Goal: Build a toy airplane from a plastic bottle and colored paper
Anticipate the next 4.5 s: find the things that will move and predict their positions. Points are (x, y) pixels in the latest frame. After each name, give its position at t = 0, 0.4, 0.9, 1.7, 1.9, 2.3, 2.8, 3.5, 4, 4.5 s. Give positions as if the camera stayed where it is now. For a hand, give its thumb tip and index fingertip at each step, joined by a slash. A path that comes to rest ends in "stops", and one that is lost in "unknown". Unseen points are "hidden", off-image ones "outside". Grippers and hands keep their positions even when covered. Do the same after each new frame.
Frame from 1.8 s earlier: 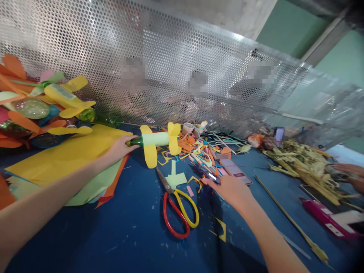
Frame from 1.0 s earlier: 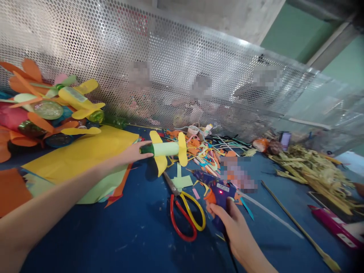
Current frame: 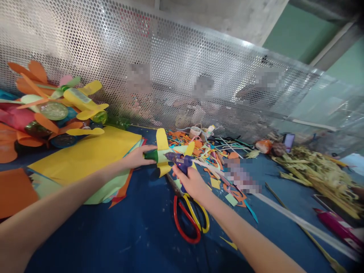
dark blue hot glue gun: (182, 162) (178, 162) (176, 162) (177, 163) (179, 162) (191, 163) (225, 185) (217, 197) stops
light green paper rectangle: (187, 183) (187, 183) (187, 183) (187, 183) (187, 183) (187, 183) (187, 183) (190, 184) (182, 151) (168, 153)
right hand: (174, 166)/(174, 177) (170, 166)/(172, 177) (169, 166)/(171, 176) (169, 166)/(172, 174) (172, 165)/(175, 173) (181, 164)/(184, 173) (218, 183)/(217, 195) (191, 180)/(191, 179) (192, 149)/(191, 149) (173, 148)/(172, 150)

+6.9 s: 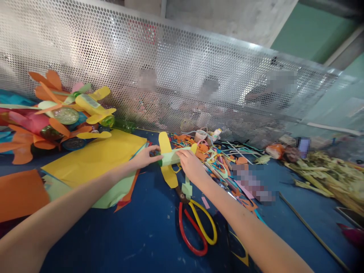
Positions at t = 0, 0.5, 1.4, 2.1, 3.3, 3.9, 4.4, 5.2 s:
dark blue hot glue gun: (227, 208) (227, 208) (227, 208) (227, 208) (240, 206) (227, 183) (194, 170) (182, 170)
left hand: (163, 157)/(163, 154) (163, 157)/(163, 154) (162, 156)/(162, 153) (161, 156)/(162, 151) (162, 162)/(162, 151) (163, 163)/(165, 152) stops
right hand: (180, 158)/(174, 153) (177, 156)/(175, 152) (181, 157)/(176, 152) (224, 189)/(227, 193) (231, 206)/(233, 208) (210, 188)/(208, 186) (183, 173)/(180, 176) (176, 174)/(172, 170)

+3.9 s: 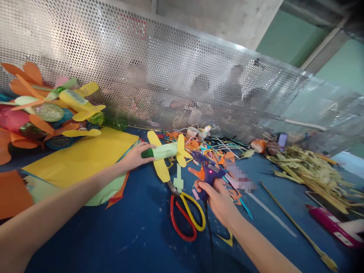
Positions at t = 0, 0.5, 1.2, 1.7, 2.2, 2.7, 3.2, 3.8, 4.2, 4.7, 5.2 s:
dark blue hot glue gun: (209, 170) (181, 162) (172, 163) (179, 162) (181, 161) (184, 161) (189, 160) (215, 177) (225, 184) (214, 196) (214, 196)
left hand: (155, 159)/(157, 148) (156, 160)/(158, 149) (156, 161)/(160, 149) (156, 161)/(161, 150) (156, 161)/(160, 150) (156, 161)/(161, 150) (156, 161)/(161, 150) (155, 160)/(162, 152) (155, 161)/(161, 155) stops
right hand: (198, 180)/(197, 178) (173, 167)/(172, 170) (167, 168)/(164, 165) (172, 166)/(172, 175) unknown

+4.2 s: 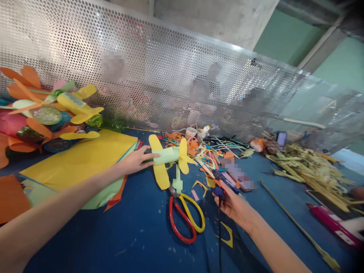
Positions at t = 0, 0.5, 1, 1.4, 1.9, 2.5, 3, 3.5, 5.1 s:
green bottle airplane with yellow paper wings: (166, 155) (166, 156) (166, 156) (164, 156) (163, 156) (164, 156) (159, 148) (158, 145) (159, 145)
light green paper rectangle: (166, 155) (166, 156) (164, 155) (163, 156) (160, 157) (163, 156) (157, 148) (157, 146) (158, 145)
left hand: (153, 163)/(159, 156) (153, 163)/(160, 156) (153, 163)/(159, 157) (153, 162)/(157, 156) (153, 164)/(157, 157) (153, 163)/(153, 156) (148, 153)/(145, 141) (142, 147)/(141, 138) (174, 222)/(177, 207)
right hand: (217, 183)/(217, 186) (200, 174)/(205, 184) (171, 153)/(169, 151) (168, 154)/(167, 149) (163, 156)/(164, 152) (171, 154)/(167, 151) (195, 162)/(193, 161) (230, 205)/(233, 199) (176, 190)/(184, 196)

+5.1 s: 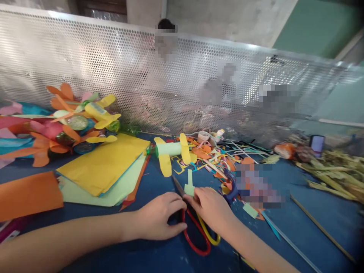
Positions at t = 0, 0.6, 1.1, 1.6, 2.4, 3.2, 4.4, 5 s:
scissors with red and yellow handles: (192, 212) (199, 209) (209, 161) stops
light green paper rectangle: (189, 190) (188, 184) (99, 255) stops
small yellow paper sheet: (105, 163) (105, 166) (106, 165) (138, 157) (185, 196) (192, 195) (184, 193) (184, 189)
left hand: (185, 229)/(188, 214) (119, 146)/(120, 143) (124, 146)/(119, 144) (143, 141)/(143, 141) (185, 237)/(184, 204) (169, 186)/(175, 174) (174, 206)/(176, 209) (171, 193)/(172, 189)
right hand: (187, 196)/(196, 203) (195, 206)/(198, 199) (206, 160)/(210, 159) (197, 155)/(200, 148) (197, 193)/(192, 190) (206, 190)/(200, 180) (193, 221)/(192, 206) (201, 199)/(202, 200)

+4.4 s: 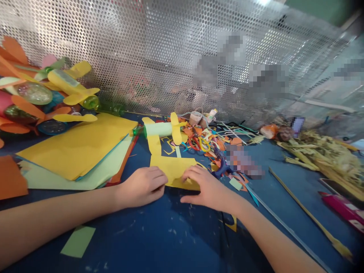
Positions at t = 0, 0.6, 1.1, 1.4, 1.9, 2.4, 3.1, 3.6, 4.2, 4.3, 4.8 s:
left hand: (163, 185)/(166, 188) (160, 173)/(162, 169) (160, 174)/(163, 169) (161, 174)/(162, 168) (161, 174)/(165, 176) (161, 173)/(167, 176) (169, 188)/(178, 183) (169, 189)/(179, 183) (170, 190)/(165, 185) (169, 188)/(161, 186) (157, 187)/(144, 193)
right hand: (182, 197)/(182, 184) (191, 177)/(192, 177) (193, 176)/(196, 173) (193, 177)/(195, 172) (193, 176)/(196, 172) (193, 176)/(196, 171) (193, 175)/(198, 172) (181, 178)/(188, 168) (196, 179)/(202, 167) (199, 179)/(203, 168) (200, 180)/(204, 171)

